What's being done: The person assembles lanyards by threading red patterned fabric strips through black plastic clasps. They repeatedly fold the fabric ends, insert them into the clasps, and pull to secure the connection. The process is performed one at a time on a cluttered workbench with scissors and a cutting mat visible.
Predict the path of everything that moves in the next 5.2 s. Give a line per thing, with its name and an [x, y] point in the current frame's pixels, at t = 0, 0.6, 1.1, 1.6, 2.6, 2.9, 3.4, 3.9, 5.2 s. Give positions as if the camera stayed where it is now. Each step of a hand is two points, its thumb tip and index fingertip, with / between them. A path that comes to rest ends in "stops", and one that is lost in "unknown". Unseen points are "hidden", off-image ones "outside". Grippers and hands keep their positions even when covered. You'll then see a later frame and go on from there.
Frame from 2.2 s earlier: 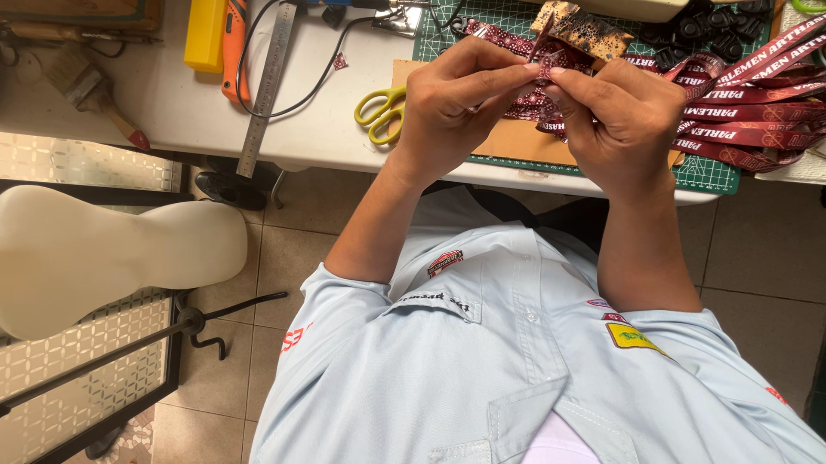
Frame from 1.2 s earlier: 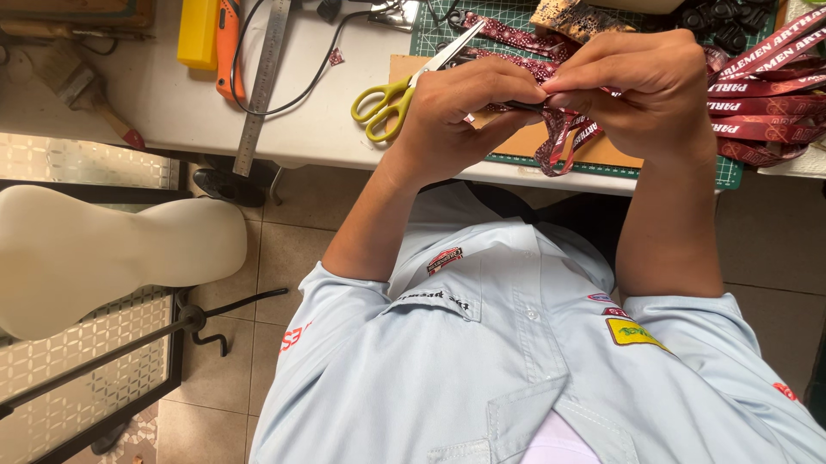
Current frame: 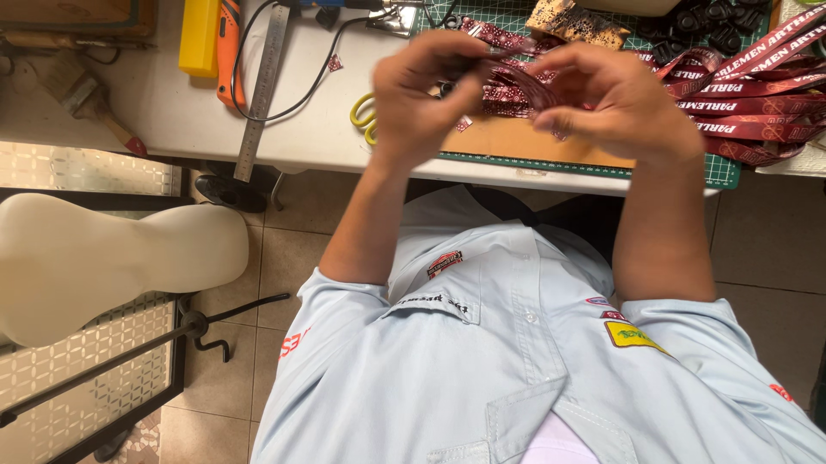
red patterned lanyard strap: [529, 82] [556, 54] [559, 62] [560, 72] [530, 95] [531, 100] [542, 75] [542, 86] [547, 88]
black plastic clasp: [480, 57] [405, 56] [403, 60] [427, 71] [484, 98] [484, 105] [432, 76] [428, 85] hidden
left hand: [486, 71]/[483, 48] [419, 60]/[415, 46] [419, 63]/[416, 50] [424, 69]/[436, 56] [513, 114]/[517, 72] [516, 120]/[516, 86] [469, 74]/[468, 83] [467, 86]/[456, 95] [455, 87]/[441, 98]
right hand: [551, 110]/[542, 78] [665, 45]/[670, 46] [673, 39]/[672, 64] [691, 35]/[688, 55] [552, 98]/[557, 99] [554, 107]/[555, 104] [599, 79]/[599, 80] [598, 80]/[592, 83] [605, 72]/[604, 77]

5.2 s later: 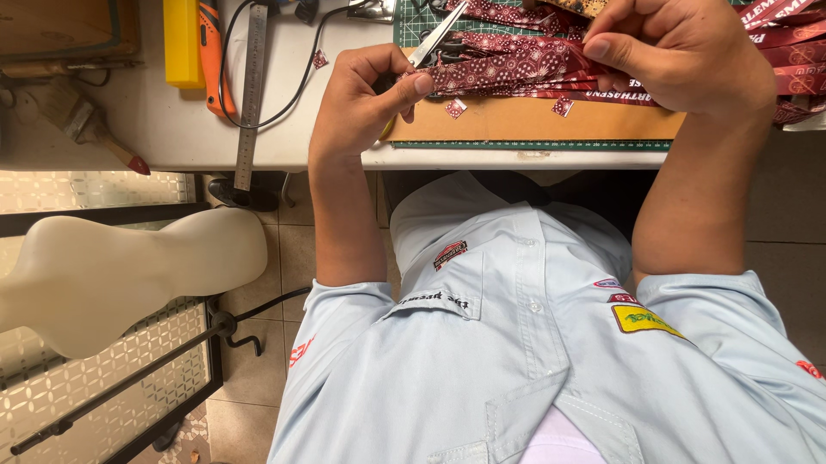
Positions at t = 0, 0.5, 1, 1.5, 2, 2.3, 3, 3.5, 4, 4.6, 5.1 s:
red patterned lanyard strap: [529, 67] [531, 67] [537, 65] [551, 63] [524, 82] [495, 63] [497, 96] [510, 110] [540, 98] [550, 106] [547, 103]
black plastic clasp: hidden hidden hidden hidden hidden hidden [469, 96] [482, 111] [510, 99] [527, 104] [515, 94]
left hand: [428, 79]/[418, 91] [425, 77]/[427, 87] [427, 76]/[430, 86] [463, 72]/[462, 84] [490, 71]/[494, 80] [477, 71]/[487, 40] [478, 117]/outside [446, 135]/[491, 31] [486, 97]/[499, 77] [494, 108]/[506, 97] [506, 96]/[517, 80]
right hand: [593, 42]/[592, 47] [594, 45]/[596, 36] [602, 36]/[599, 30] [569, 31]/[574, 4] [492, 89]/[497, 64] [496, 99]/[506, 69] [478, 115]/[481, 81] [490, 129]/[493, 89] [509, 116]/[522, 71] [502, 121]/[519, 71] [503, 100]/[517, 63]

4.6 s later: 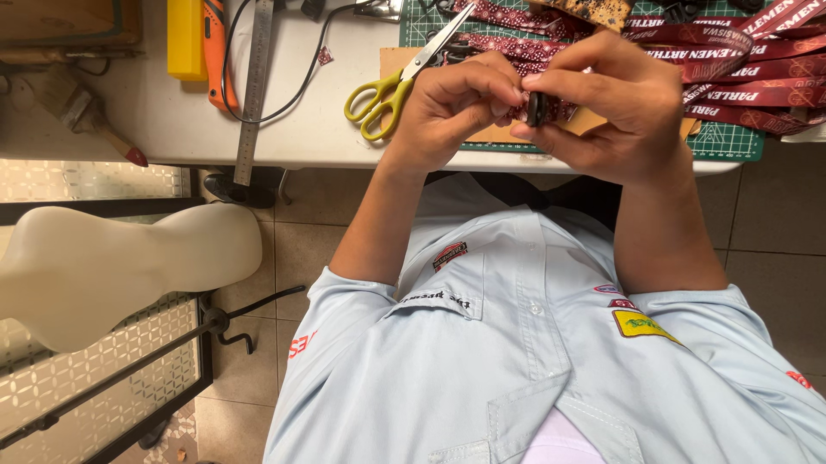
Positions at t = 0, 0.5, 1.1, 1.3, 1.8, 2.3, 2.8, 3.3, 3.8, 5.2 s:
red patterned lanyard strap: [558, 111] [554, 108] [518, 87] [528, 96] [514, 71] [512, 78] [554, 79] [558, 81] [552, 77] [526, 51]
black plastic clasp: [536, 108] [524, 98] [498, 72] [492, 64] [488, 65] [487, 66] [497, 61] [506, 59] [492, 70] [398, 33]
left hand: [500, 111]/[513, 101] [512, 100]/[524, 85] [512, 78]/[507, 54] [506, 71]/[499, 49] [498, 79]/[488, 53] [485, 77]/[486, 59] [500, 77]/[500, 45] [506, 76]/[507, 44] [506, 83]/[503, 46] [414, 42]/[400, 21]
right hand: [510, 124]/[529, 75] [512, 103]/[528, 67] [515, 78]/[508, 46] [504, 88]/[516, 43] [521, 78]/[525, 74] [524, 74]/[524, 73] [526, 66]/[531, 70] [528, 66]/[533, 68] [524, 73]/[529, 65] [595, 54]/[598, 45]

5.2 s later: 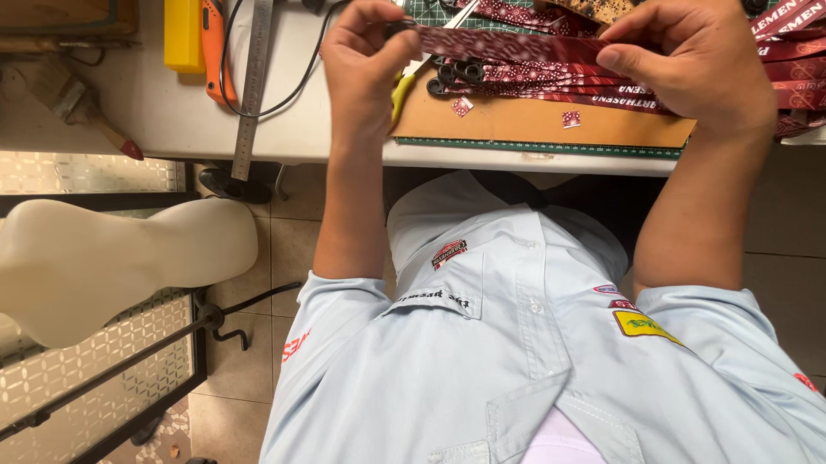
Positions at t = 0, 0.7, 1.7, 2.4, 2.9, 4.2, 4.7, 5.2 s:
red patterned lanyard strap: [529, 48] [531, 41] [529, 37] [530, 37] [508, 13] [545, 65] [549, 74] [549, 75]
black plastic clasp: [400, 28] [388, 29] [389, 33] [374, 29] [309, 24] [292, 58] [311, 66] [307, 70]
left hand: [416, 38]/[402, 16] [402, 38]/[385, 15] [402, 40]/[386, 20] [383, 36]/[368, 17] [316, 27]/[299, 12] [307, 56]/[292, 47] [324, 63]/[311, 53] [322, 67]/[309, 58]
right hand: [599, 51]/[602, 42] [600, 60]/[615, 28] [634, 21]/[644, 39] [653, 25]/[650, 60] unknown

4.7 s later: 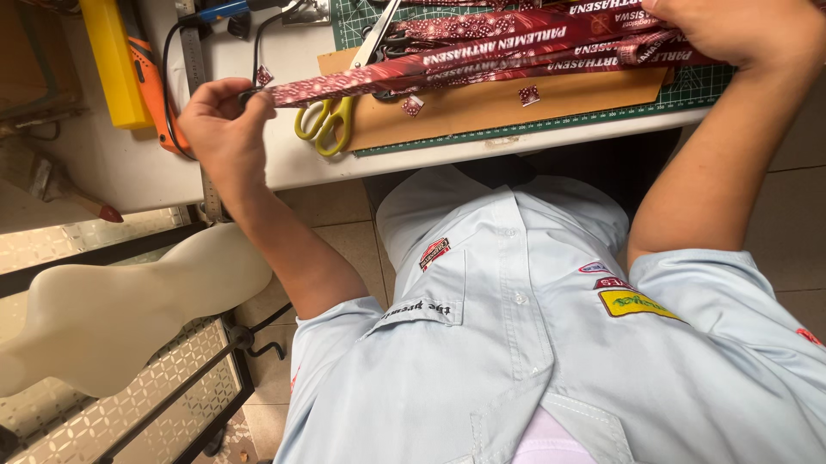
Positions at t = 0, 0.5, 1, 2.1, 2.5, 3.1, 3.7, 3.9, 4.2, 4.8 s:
red patterned lanyard strap: [497, 49] [497, 50] [471, 38] [500, 56] [503, 57] [506, 60] [496, 62] [492, 65] [473, 67] [459, 69]
black plastic clasp: [250, 97] [248, 102] [248, 101] [248, 108] [244, 105] [246, 104] [245, 111] [246, 113] [242, 113] [235, 103]
left hand: [262, 90]/[247, 83] [261, 95]/[247, 88] [262, 93]/[248, 89] [262, 99]/[246, 96] [256, 98]/[240, 95] [259, 98]/[243, 95] [259, 104]/[243, 100] [260, 104]/[242, 99] [255, 106]/[237, 101] [253, 100]/[233, 92]

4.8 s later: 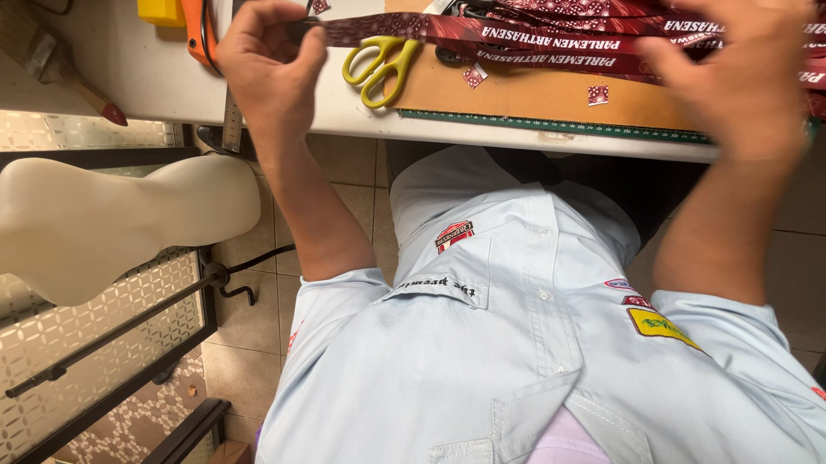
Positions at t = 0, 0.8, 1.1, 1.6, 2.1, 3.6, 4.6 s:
red patterned lanyard strap: [549, 46] [436, 40] [416, 37] [446, 20] [455, 23] [470, 44] [539, 8]
black plastic clasp: [302, 27] [330, 17] [307, 22] [332, 2] [345, 3] [334, 20] [403, 7]
left hand: [321, 29]/[303, 14] [349, 25]/[321, 3] [329, 29]/[299, 8] [345, 9]/outside [356, 10]/outside [351, 27]/[325, 5] [419, 19]/outside
right hand: [650, 60]/[669, 20] [470, 52]/[464, 40] [462, 47]/[462, 41] [504, 25]/[506, 19] [515, 32]/[518, 25] [547, 56]/[559, 57] [592, 47]/[608, 14]

